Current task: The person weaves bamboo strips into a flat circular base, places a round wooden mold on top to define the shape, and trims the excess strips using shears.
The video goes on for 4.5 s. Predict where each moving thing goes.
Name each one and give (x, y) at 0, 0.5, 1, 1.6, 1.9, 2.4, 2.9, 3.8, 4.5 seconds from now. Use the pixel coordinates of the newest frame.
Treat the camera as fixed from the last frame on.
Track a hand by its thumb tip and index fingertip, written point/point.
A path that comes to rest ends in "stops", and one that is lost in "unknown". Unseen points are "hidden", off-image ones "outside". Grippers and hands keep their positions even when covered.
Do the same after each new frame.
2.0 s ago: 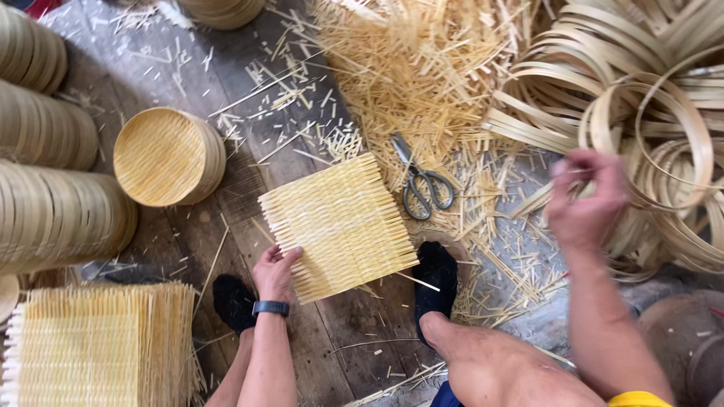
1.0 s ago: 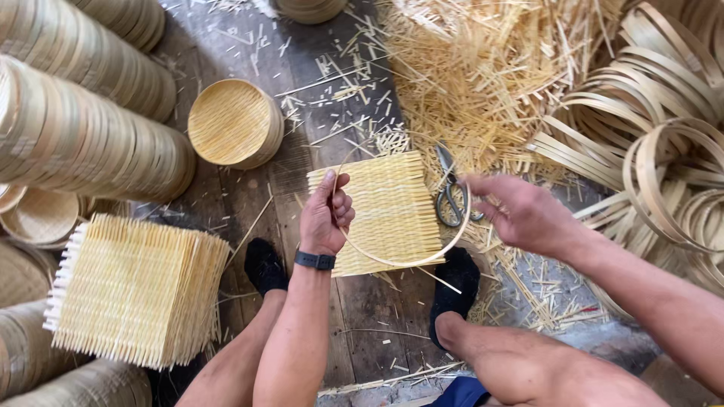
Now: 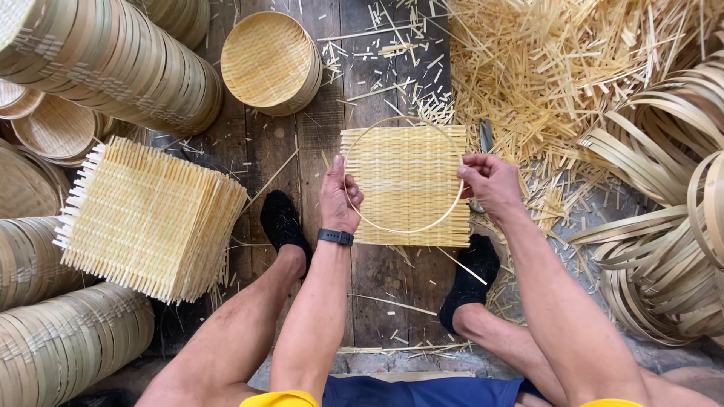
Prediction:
bamboo hoop: (404, 175) (403, 189) (403, 191) (403, 193) (402, 194) (406, 186) (400, 181) (400, 191) (395, 184)
left hand: (337, 162)/(344, 165) (354, 188)/(348, 179) (353, 191)/(349, 184) (355, 193)/(349, 186) (355, 192)/(349, 186) (399, 147)/(399, 141) (396, 139)/(392, 141) (394, 140)/(391, 150) (386, 144)/(374, 154)
right hand: (461, 169)/(462, 163) (452, 185)/(452, 178) (451, 185)/(452, 179) (452, 185)/(457, 178) (452, 186)/(456, 179) (379, 238)/(376, 195) (406, 158)/(408, 142) (423, 142)/(423, 168) (505, 135)/(521, 142)

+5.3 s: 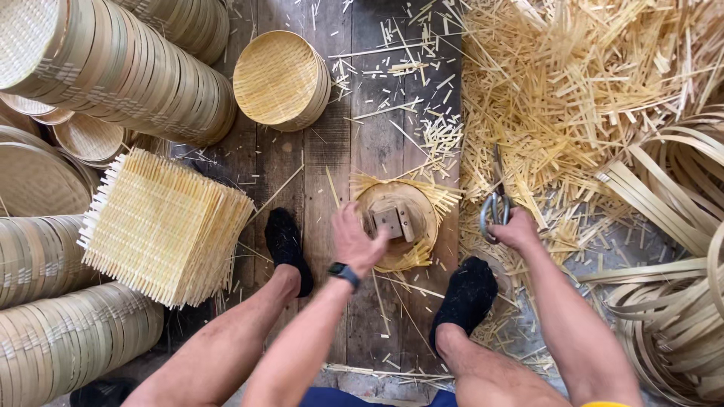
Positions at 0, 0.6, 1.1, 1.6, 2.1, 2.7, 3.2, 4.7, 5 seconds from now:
bamboo hoop: (396, 226) (400, 211) (398, 221) (408, 221) (411, 224) (407, 221) (410, 224) (407, 220) (403, 220)
round wooden mold: (396, 223) (403, 209) (404, 219) (414, 216) (418, 220) (413, 219) (415, 219) (410, 219) (408, 219)
metal shears: (497, 199) (509, 221) (436, 223) (472, 231) (465, 211) (476, 209) (476, 208) (455, 201) (470, 206)
left hand: (379, 229)/(355, 206) (423, 229)/(387, 182) (416, 242)/(403, 189) (433, 232)/(402, 186) (434, 235)/(411, 188) (427, 242)/(411, 183) (419, 241)/(408, 184) (420, 243)/(392, 190) (410, 248)/(402, 191)
right hand: (485, 229)/(495, 219) (488, 241)/(491, 250) (429, 235)/(443, 251) (473, 246)/(504, 235) (475, 224)/(501, 217) (486, 216)/(508, 217) (488, 216)/(510, 212) (469, 215)/(491, 206) (484, 214)/(501, 206)

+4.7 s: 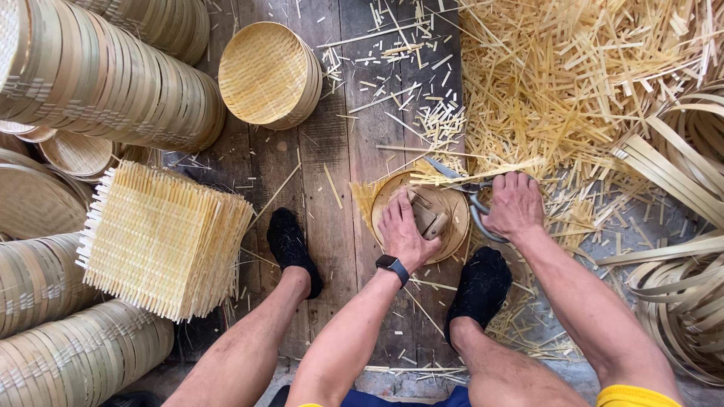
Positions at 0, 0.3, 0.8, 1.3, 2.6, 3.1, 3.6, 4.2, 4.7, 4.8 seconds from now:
woven bamboo mat: (417, 216) (416, 216) (423, 216) (420, 217) (419, 220) (430, 225) (432, 225) (429, 225) (427, 217) (425, 216)
bamboo hoop: (420, 216) (416, 216) (424, 218) (420, 219) (419, 220) (430, 225) (432, 225) (429, 225) (427, 217) (425, 216)
metal shears: (469, 191) (486, 195) (482, 192) (469, 191) (546, 162) stops
left hand: (435, 238)/(402, 186) (424, 245)/(412, 186) (445, 241)/(424, 184) (421, 248)/(437, 195) (422, 242)/(430, 199) (422, 176)/(413, 177) (418, 174)/(407, 171) (387, 212)/(380, 210) (407, 247)/(411, 246) (406, 246)/(409, 244)
right hand: (484, 203)/(508, 192) (501, 200)/(519, 191) (490, 204)/(512, 187) (487, 196)/(506, 189) (524, 189)/(560, 187) (466, 210)/(473, 205) (468, 214)/(476, 211) (469, 223)/(473, 221) (457, 238)/(459, 243) (456, 238)/(459, 245)

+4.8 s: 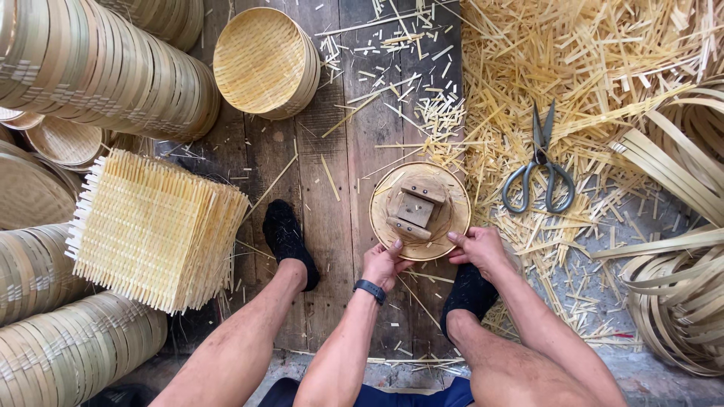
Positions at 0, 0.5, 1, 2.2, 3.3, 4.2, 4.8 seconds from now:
woven bamboo mat: (420, 211) (423, 198) (398, 199) (265, 46) stops
bamboo hoop: (420, 211) (423, 198) (398, 199) (265, 46) stops
round wooden mold: (417, 209) (441, 203) (490, 199) (487, 217) (421, 194) stops
woven bamboo mat: (144, 230) (144, 230) (144, 230) (144, 230) (144, 230) (130, 236) (147, 219)
left hand: (399, 240)/(402, 239) (403, 212)/(400, 190) (350, 176)/(358, 199) (282, 102)/(291, 90) (379, 180)/(377, 170) (164, 227)/(160, 229) (231, 245)/(181, 211)
right hand: (450, 234)/(452, 241) (436, 208)/(466, 187) (526, 194)/(490, 179) (515, 217)/(495, 206) (470, 180)/(447, 181) (449, 220)/(444, 227) (450, 224)/(444, 228)

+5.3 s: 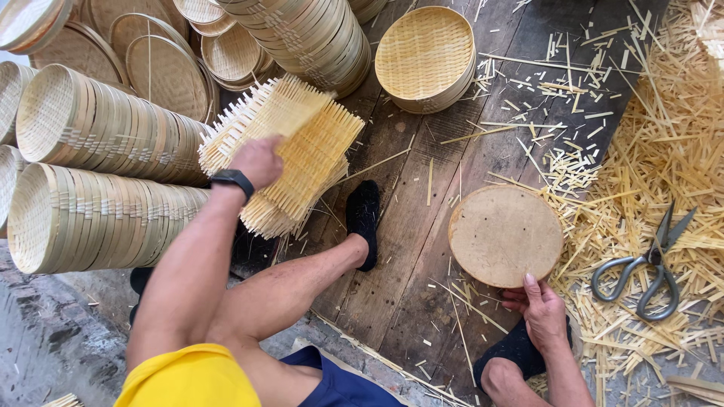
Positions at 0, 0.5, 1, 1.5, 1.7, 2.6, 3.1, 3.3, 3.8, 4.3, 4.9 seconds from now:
woven bamboo mat: (269, 133) (537, 210) (519, 234) (514, 230) (517, 227) (541, 238) stops
bamboo hoop: hidden hidden hidden hidden hidden outside (621, 249) (588, 271) (578, 272) (619, 255) (592, 354)
left hand: (271, 158)/(281, 143) (456, 247)/(509, 238) (463, 215)/(445, 196) (460, 215)/(452, 204) (460, 208)/(439, 188) (458, 179)/(444, 164) (560, 171)/(562, 191) (549, 193)/(542, 212) (526, 193)/(531, 215) (534, 224)/(554, 222) (591, 205)/(558, 267)
right hand: (530, 278)/(518, 279) (618, 270)/(580, 251) (555, 262)/(565, 255) (556, 255)/(569, 254) (633, 275)/(658, 274) outside outside outside/(671, 283) (696, 274)/(670, 306) outside/(695, 276) (580, 276)/(591, 265)

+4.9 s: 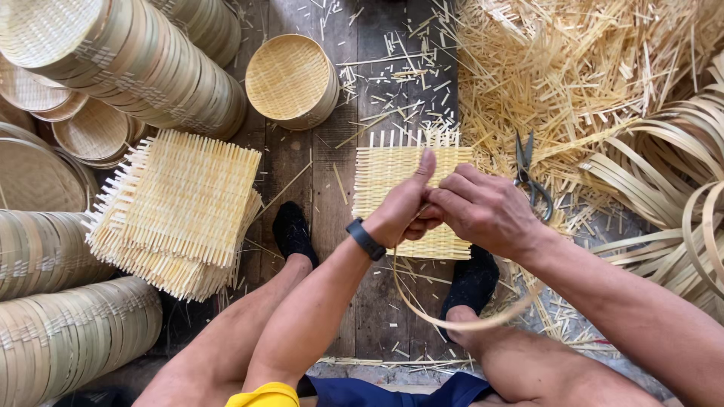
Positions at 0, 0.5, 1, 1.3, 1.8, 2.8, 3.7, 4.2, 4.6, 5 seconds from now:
bamboo hoop: (466, 266) (470, 234) (434, 197) (427, 192) (435, 198) (415, 163) (415, 199) stops
left hand: (418, 152)/(421, 211) (403, 146)/(413, 189) (369, 147)/(381, 165) (357, 143)/(360, 167) (385, 141)/(381, 159) (343, 171)/(357, 192) (368, 196)/(363, 186) stops
right hand: (433, 210)/(433, 197) (426, 184)/(432, 164) (489, 134)/(473, 150) (491, 142)/(477, 170) (502, 155)/(505, 190) (492, 158)/(474, 183) (461, 195)/(465, 189) stops

